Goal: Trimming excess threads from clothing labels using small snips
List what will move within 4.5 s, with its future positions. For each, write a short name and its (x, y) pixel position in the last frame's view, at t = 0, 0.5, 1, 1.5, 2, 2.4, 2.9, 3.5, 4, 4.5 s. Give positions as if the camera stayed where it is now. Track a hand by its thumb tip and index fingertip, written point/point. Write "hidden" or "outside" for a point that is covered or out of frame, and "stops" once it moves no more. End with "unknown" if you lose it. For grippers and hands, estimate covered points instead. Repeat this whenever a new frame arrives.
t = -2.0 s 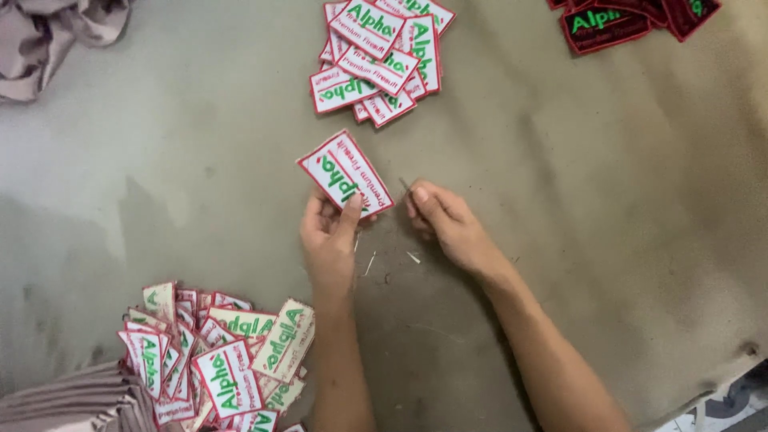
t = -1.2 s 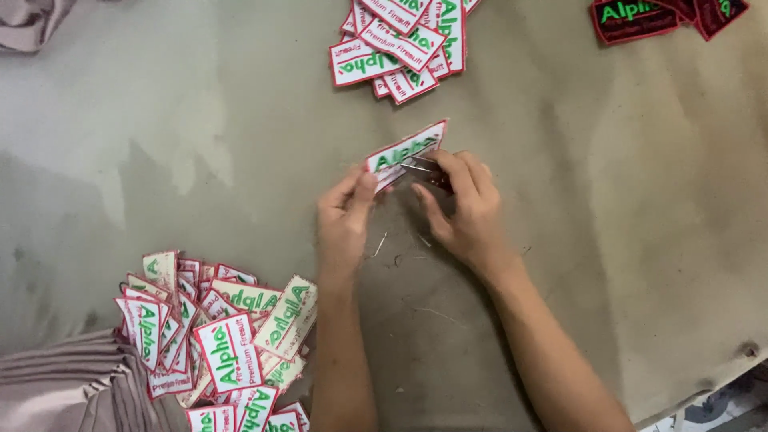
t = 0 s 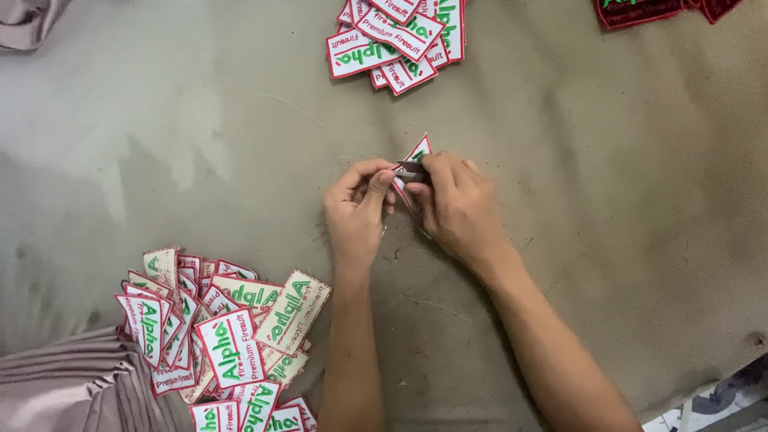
white Alpha label with red border: (413, 173) (400, 172) (401, 173) (406, 175) (405, 179) (404, 179) (407, 156) (425, 159) (401, 171) (405, 190)
small metal thread snips: (416, 173) (413, 185) (410, 184) (409, 183) (408, 186) (408, 185) (418, 162) (416, 163) (422, 173) (417, 167)
left hand: (389, 170)/(396, 172) (369, 163)/(378, 165) (373, 164)/(382, 168) (380, 166)/(385, 172) (380, 167)/(386, 172) (377, 168)/(385, 172) (363, 159)/(377, 160) (394, 169)/(397, 155) (367, 165)/(369, 152) (382, 165)/(387, 157)
right hand: (407, 179)/(420, 168) (405, 189)/(412, 174) (403, 191)/(410, 175) (401, 191)/(412, 182) (403, 188)/(411, 181) (404, 188)/(410, 184) (415, 177)/(423, 157) stops

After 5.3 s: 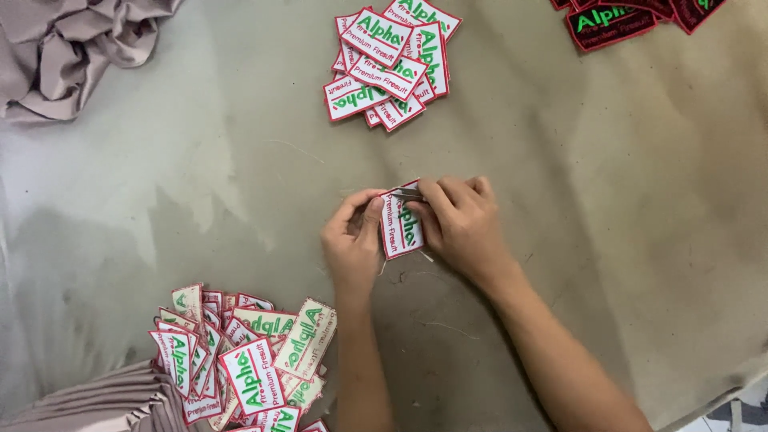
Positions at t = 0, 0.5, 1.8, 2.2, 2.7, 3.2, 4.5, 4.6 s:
white Alpha label with red border: (404, 220) (403, 219) (403, 220) (403, 221) (405, 222) (399, 206) (418, 186) (418, 185)
left hand: (379, 197)/(384, 193) (377, 197)/(382, 191) (382, 198)/(380, 186) (382, 199)/(376, 187) (381, 202)/(374, 193) (369, 197)/(362, 186) (387, 202)/(398, 192) (386, 202)/(397, 192)

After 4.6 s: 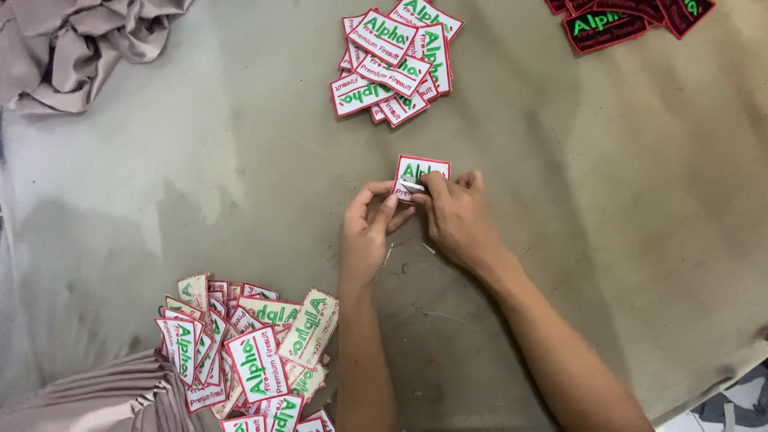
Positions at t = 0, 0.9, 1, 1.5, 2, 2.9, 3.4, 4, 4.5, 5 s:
white Alpha label with red border: (421, 179) (422, 178) (422, 178) (398, 160) (392, 163) (395, 161) (392, 163) (390, 166) (381, 168) (388, 174)
left hand: (390, 195)/(401, 186) (395, 196)/(400, 189) (393, 196)/(397, 188) (373, 193)/(371, 187) (372, 189)/(364, 193) (379, 190)/(372, 187) (374, 189)/(365, 191) (372, 190)/(363, 193) (359, 189)/(352, 190) (358, 186)/(358, 183)

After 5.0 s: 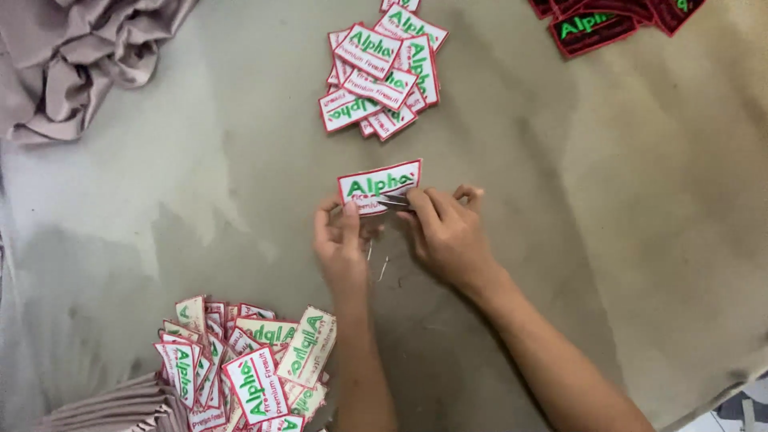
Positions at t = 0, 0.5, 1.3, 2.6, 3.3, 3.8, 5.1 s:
white Alpha label with red border: (378, 188) (386, 192) (391, 179) (389, 193) (395, 191) (393, 193) (384, 182)
left hand: (348, 203)/(349, 198) (378, 208)/(362, 200) (374, 207)/(365, 198) (368, 209)/(361, 201) (373, 209)/(368, 202) (371, 211)/(364, 203) (365, 206)/(358, 202)

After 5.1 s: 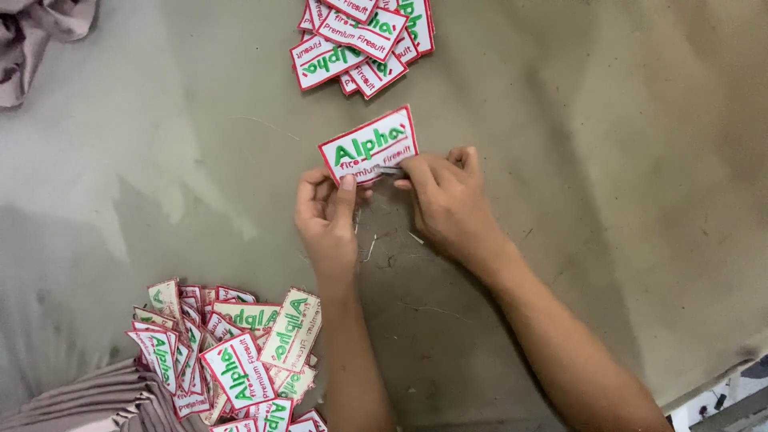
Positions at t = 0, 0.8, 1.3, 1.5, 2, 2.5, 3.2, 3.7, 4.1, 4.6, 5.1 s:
white Alpha label with red border: (370, 148) (369, 153) (377, 158) (371, 152) (375, 158) (370, 151) (365, 145) (376, 148) (379, 146) (368, 147) (362, 183)
small metal thread snips: (396, 172) (392, 171) (406, 171) (396, 173) (393, 179) (393, 180) (391, 178) (395, 179) (392, 182) (418, 164) (434, 185)
left hand: (348, 177)/(341, 172) (349, 184)/(341, 179) (356, 186)/(348, 181) (355, 187)/(345, 182) (361, 194)/(348, 191) (357, 194)/(344, 193) (366, 186)/(351, 186) (365, 186)/(352, 187) (374, 188)/(360, 189) (356, 184)/(341, 179) (354, 182)/(340, 175)
right hand: (394, 178)/(401, 175) (389, 180)/(395, 162) (403, 178)/(407, 162) (393, 184)/(400, 168) (387, 190)/(395, 179) (384, 186)/(396, 178) (387, 187)/(395, 168) (392, 188)/(396, 180) (387, 191)/(397, 180) (415, 173)/(421, 164) (398, 178)/(402, 192)

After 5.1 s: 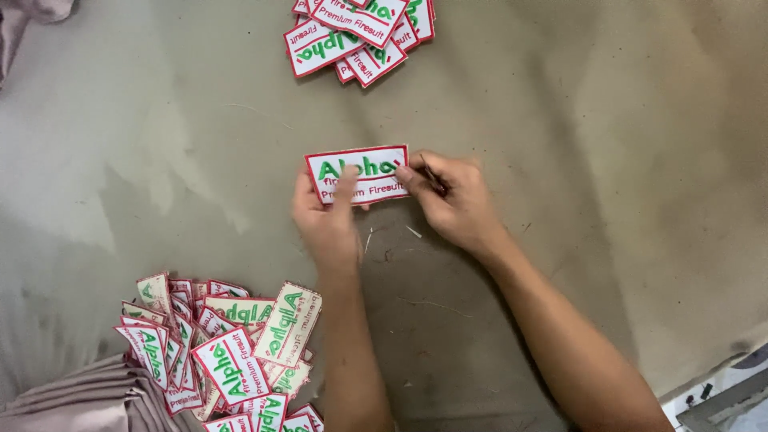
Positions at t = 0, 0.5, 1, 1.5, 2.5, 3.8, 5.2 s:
white Alpha label with red border: (359, 175) (363, 161) (323, 153) (344, 151) (310, 156) (320, 155) (339, 154)
small metal thread snips: (433, 179) (439, 171) (463, 142) (430, 174) (382, 177) (401, 156) (417, 187)
left hand: (351, 175)/(336, 167) (379, 176)/(370, 165) (340, 166)/(327, 154) (374, 176)/(352, 162) (347, 167)/(319, 155) (348, 177)/(336, 168) (362, 174)/(344, 160)
right hand: (396, 171)/(400, 186) (395, 167)/(402, 165) (432, 136)/(427, 143) (396, 168)/(396, 164) (374, 189)/(384, 167) (392, 163)/(403, 148) (388, 188)/(388, 151)

